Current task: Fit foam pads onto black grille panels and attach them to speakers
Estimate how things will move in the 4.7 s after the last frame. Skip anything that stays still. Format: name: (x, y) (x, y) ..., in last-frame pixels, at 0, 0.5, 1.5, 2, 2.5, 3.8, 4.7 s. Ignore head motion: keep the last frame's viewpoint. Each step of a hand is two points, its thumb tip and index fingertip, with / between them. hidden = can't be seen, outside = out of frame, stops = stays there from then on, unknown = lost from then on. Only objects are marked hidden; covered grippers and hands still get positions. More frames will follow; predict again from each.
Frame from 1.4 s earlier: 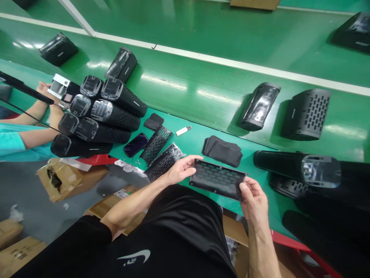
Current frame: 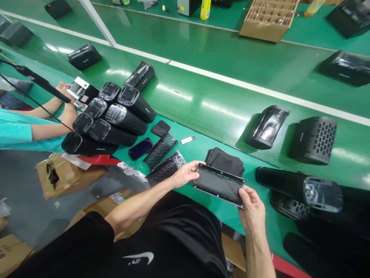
black grille panel with foam lining: (219, 185) (219, 185) (219, 189) (195, 158) (194, 139) (208, 164) (212, 177)
black speaker: (269, 127) (269, 127) (269, 127) (259, 120) (254, 117) (205, 168) (210, 181)
left hand: (201, 177)/(205, 164) (201, 176)/(205, 163) (200, 157)/(213, 175) (191, 141)/(213, 154) (184, 125)/(209, 135) (207, 147)/(222, 154) (198, 152)/(207, 130)
right hand: (241, 188)/(242, 188) (240, 187)/(241, 187) (242, 180)/(241, 179) unknown

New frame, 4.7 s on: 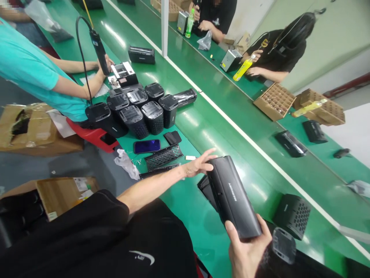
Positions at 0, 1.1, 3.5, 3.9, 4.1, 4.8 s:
black grille panel with foam lining: (216, 197) (220, 218) (183, 237) (193, 208) (204, 187) (257, 169)
black speaker: (233, 197) (236, 216) (193, 227) (196, 205) (204, 186) (253, 168)
left hand: (216, 171)/(222, 157) (216, 193)/(234, 173) (187, 210)/(194, 191) (202, 183)/(203, 171) (213, 169)/(213, 159) (163, 161)/(154, 167)
right hand: (228, 215)/(258, 212) (237, 245)/(266, 229) (207, 250)/(218, 233) (208, 222)/(215, 212) (220, 202)/(220, 197) (253, 176)/(237, 166)

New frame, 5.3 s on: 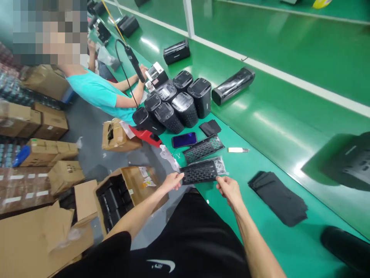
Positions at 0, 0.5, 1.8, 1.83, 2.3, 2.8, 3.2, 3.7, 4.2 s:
black perforated grille panel: (199, 172) (251, 218) (243, 211) stops
thin black foam pad: hidden hidden hidden hidden (281, 194) (299, 229) outside (299, 254) (287, 242)
left hand: (186, 174)/(181, 182) (231, 200)/(232, 202) (234, 195)/(230, 193) (234, 193)/(230, 192) (265, 183)/(258, 175) (264, 180)/(259, 174) (263, 177)/(259, 172) (245, 156)/(246, 149) (283, 231)/(281, 212)
right hand: (216, 176)/(219, 185) (257, 252)/(259, 257) (261, 231)/(263, 246) (264, 228)/(266, 243) (269, 187)/(264, 190) (328, 257)/(316, 259) outside (315, 267)/(310, 267) (311, 259)/(306, 248)

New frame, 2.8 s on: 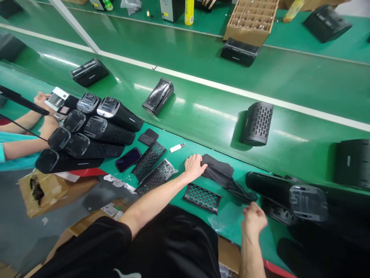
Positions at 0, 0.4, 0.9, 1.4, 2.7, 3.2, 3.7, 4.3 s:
black perforated grille panel: (202, 198) (202, 198) (202, 198) (202, 198) (202, 199) (209, 203) stops
thin black foam pad: (236, 190) (265, 229) (238, 210) (227, 208) (203, 198) (210, 204) stops
left hand: (206, 165)/(201, 161) (204, 163)/(201, 160) (186, 153)/(185, 147) (219, 203)/(219, 185) (191, 185)/(191, 184) (198, 188)/(195, 181) (196, 187)/(194, 182) (194, 190)/(195, 183)
right hand: (252, 200)/(250, 205) (272, 236)/(272, 242) (247, 214)/(246, 215) (240, 212)/(237, 205) (220, 199)/(222, 201) (233, 211)/(234, 207) (229, 212)/(233, 209) (229, 210)/(234, 209)

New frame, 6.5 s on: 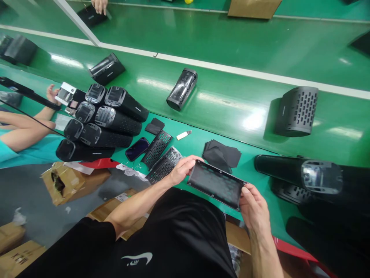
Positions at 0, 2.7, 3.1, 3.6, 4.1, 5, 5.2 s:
black perforated grille panel: (216, 185) (197, 136) (204, 152) (208, 155) (210, 155) (205, 148) (212, 161)
thin black foam pad: (216, 185) (198, 136) hidden hidden hidden hidden hidden
black speaker: (182, 89) (199, 133) (191, 152) (195, 153) (195, 152) (194, 146) (205, 160)
left hand: (195, 161)/(202, 162) (182, 127)/(204, 125) (190, 136)/(219, 133) (195, 136)/(224, 133) (195, 135)/(226, 134) (195, 131)/(203, 122) (190, 134)/(200, 124)
right hand: (242, 187)/(243, 187) (212, 135)/(238, 105) (198, 147)/(232, 112) (201, 149)/(235, 116) (202, 148)/(236, 116) (209, 165)/(256, 137) (226, 174)/(260, 151)

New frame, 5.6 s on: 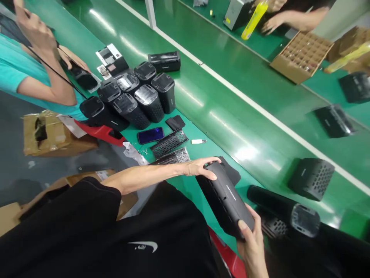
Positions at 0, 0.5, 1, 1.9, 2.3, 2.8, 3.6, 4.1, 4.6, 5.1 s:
black perforated grille panel: (215, 201) (216, 205) (243, 193) (218, 219) (219, 220) (217, 217) (219, 200) (273, 135) (270, 143) (270, 143)
black speaker: (225, 198) (215, 205) (238, 187) (220, 211) (222, 212) (220, 209) (217, 202) (266, 136) (265, 143) (265, 143)
black perforated grille panel: (171, 158) (171, 158) (171, 158) (171, 158) (171, 158) (171, 158) (171, 158) (171, 158) (171, 158) (171, 171)
left hand: (216, 179)/(223, 163) (212, 178)/(211, 178) (223, 197)/(231, 174) (200, 201)/(202, 184) (198, 201)/(205, 183) (201, 195)/(202, 182) (201, 191)/(204, 174) (199, 207)/(204, 201) (188, 149)/(187, 150) (155, 169)/(151, 163)
right hand: (241, 218)/(245, 207) (233, 216)/(230, 211) (233, 209)/(223, 192) (230, 235)/(234, 216) (230, 239)/(235, 222) (227, 225)/(229, 212) (224, 222)/(219, 212) (265, 150)/(252, 148) (206, 177)/(206, 185) (181, 174)/(180, 181)

